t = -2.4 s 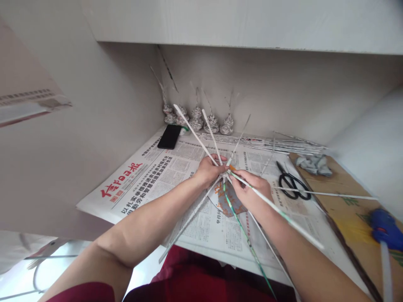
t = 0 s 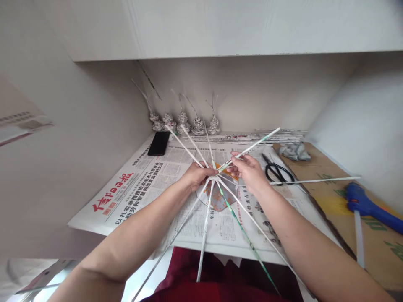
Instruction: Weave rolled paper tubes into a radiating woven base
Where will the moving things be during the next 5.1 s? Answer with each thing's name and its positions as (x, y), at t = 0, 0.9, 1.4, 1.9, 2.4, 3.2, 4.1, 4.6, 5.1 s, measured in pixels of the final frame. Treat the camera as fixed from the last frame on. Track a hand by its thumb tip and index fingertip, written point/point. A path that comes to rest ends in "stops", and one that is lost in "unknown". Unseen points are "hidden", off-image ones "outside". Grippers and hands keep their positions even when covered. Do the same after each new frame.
radiating woven base of rolled paper tubes: (215, 176) (212, 174) (214, 173) (214, 171) (213, 170) (190, 152) (202, 156) (214, 149) (213, 169)
left hand: (220, 173)/(214, 172) (217, 171)/(211, 169) (217, 170)/(211, 168) (216, 167)/(212, 166) (215, 165)/(208, 162) (191, 148)/(183, 151) (203, 152)/(194, 153) (209, 152)/(207, 149) (214, 164)/(210, 162)
right hand: (230, 157)/(232, 154) (231, 161)/(235, 159) (221, 167)/(223, 168) (221, 172)/(221, 172) (220, 171)/(220, 170) (211, 179)/(205, 175) (201, 151)/(205, 155) (212, 144)/(218, 147) (210, 164)/(214, 166)

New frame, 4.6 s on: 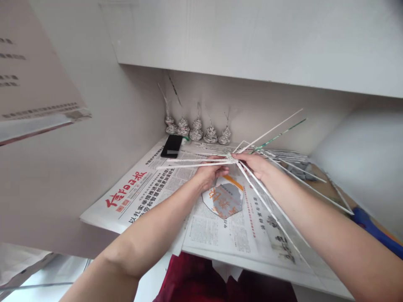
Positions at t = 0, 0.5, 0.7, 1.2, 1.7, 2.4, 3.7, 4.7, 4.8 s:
radiating woven base of rolled paper tubes: (231, 159) (228, 179) (227, 179) stops
left hand: (227, 162)/(224, 159) (230, 174)/(225, 172) (232, 174)/(225, 174) (230, 180)/(226, 177) (226, 178)/(223, 174) (226, 179)/(224, 175) (230, 176)/(226, 174) (227, 177)/(223, 174) (226, 176)/(222, 174)
right hand: (230, 154)/(235, 158) (226, 173)/(229, 176) (227, 175)/(229, 178) (235, 167)/(235, 170) (252, 142)/(253, 143) (229, 171)/(230, 173) (231, 179)/(232, 171) stops

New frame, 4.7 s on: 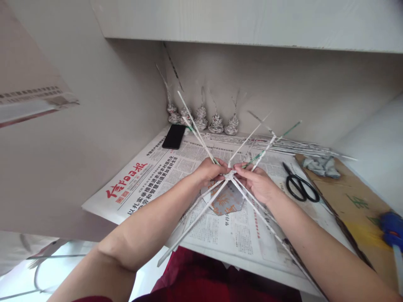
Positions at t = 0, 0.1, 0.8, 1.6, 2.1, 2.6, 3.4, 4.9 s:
radiating woven base of rolled paper tubes: (229, 175) (229, 175) (228, 176) (236, 184) (234, 182) (234, 180) (231, 178) (229, 171)
left hand: (232, 171)/(227, 168) (231, 170)/(227, 167) (230, 172)/(226, 169) (239, 180)/(236, 175) (239, 178)/(233, 174) (237, 176)/(232, 171) (237, 176)/(232, 171) (234, 164)/(230, 158)
right hand: (236, 169)/(237, 166) (236, 171)/(237, 167) (254, 153)/(252, 161) (246, 169)/(247, 169) (238, 166)/(241, 170) (238, 173)/(241, 169) (238, 171)/(243, 173) (233, 169)/(233, 170)

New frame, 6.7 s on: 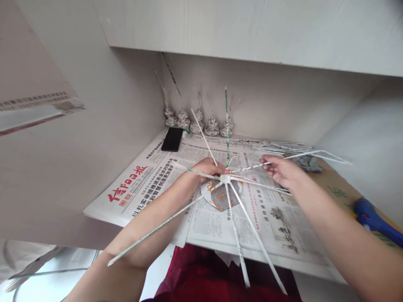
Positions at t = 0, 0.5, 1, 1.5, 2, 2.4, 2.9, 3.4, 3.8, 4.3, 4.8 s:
left hand: (232, 174)/(227, 172) (228, 176)/(224, 174) (230, 175)/(224, 171) (230, 176)/(227, 174) (233, 180)/(228, 173) (233, 181)/(229, 172) (233, 181)/(229, 174) (233, 177)/(227, 172) (232, 178)/(234, 174) stops
right hand: (263, 158)/(264, 158) (362, 113)/(362, 104) (270, 159)/(269, 168) (233, 168)/(233, 170) (230, 166)/(230, 167) (234, 166)/(235, 167) (239, 174)/(240, 175) (241, 183)/(241, 195) (233, 176)/(233, 180) stops

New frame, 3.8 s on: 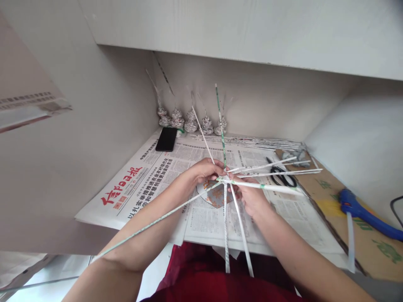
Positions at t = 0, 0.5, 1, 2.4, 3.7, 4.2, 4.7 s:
radiating woven base of rolled paper tubes: (225, 179) (226, 179) (226, 179) (227, 179) (224, 166) (223, 168) (222, 170)
left hand: (227, 176)/(229, 171) (228, 175)/(230, 172) (228, 176)/(230, 173) (237, 174)/(229, 170) (219, 161)/(219, 155) (224, 172)/(223, 161) (227, 166)/(218, 159)
right hand: (228, 173)/(228, 177) (230, 174)/(231, 176) (228, 176)/(230, 176) (229, 175)/(230, 178) (221, 160)/(228, 161) (219, 162)/(225, 163) (219, 164)/(223, 163)

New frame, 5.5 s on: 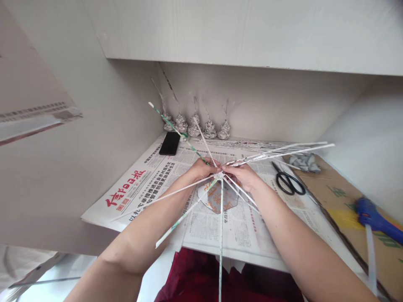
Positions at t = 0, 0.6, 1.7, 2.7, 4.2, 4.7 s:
radiating woven base of rolled paper tubes: (220, 175) (220, 174) (222, 175) (224, 178) (223, 180) (225, 182)
left hand: (224, 170)/(219, 166) (224, 170)/(221, 167) (226, 174)/(222, 169) (225, 178)/(225, 174) (224, 178)/(224, 172) (229, 179)/(225, 171)
right hand: (221, 169)/(223, 168) (229, 160)/(230, 161) (228, 171)/(227, 171) (257, 159)/(257, 160) (226, 176)/(229, 180) (227, 172)/(229, 175)

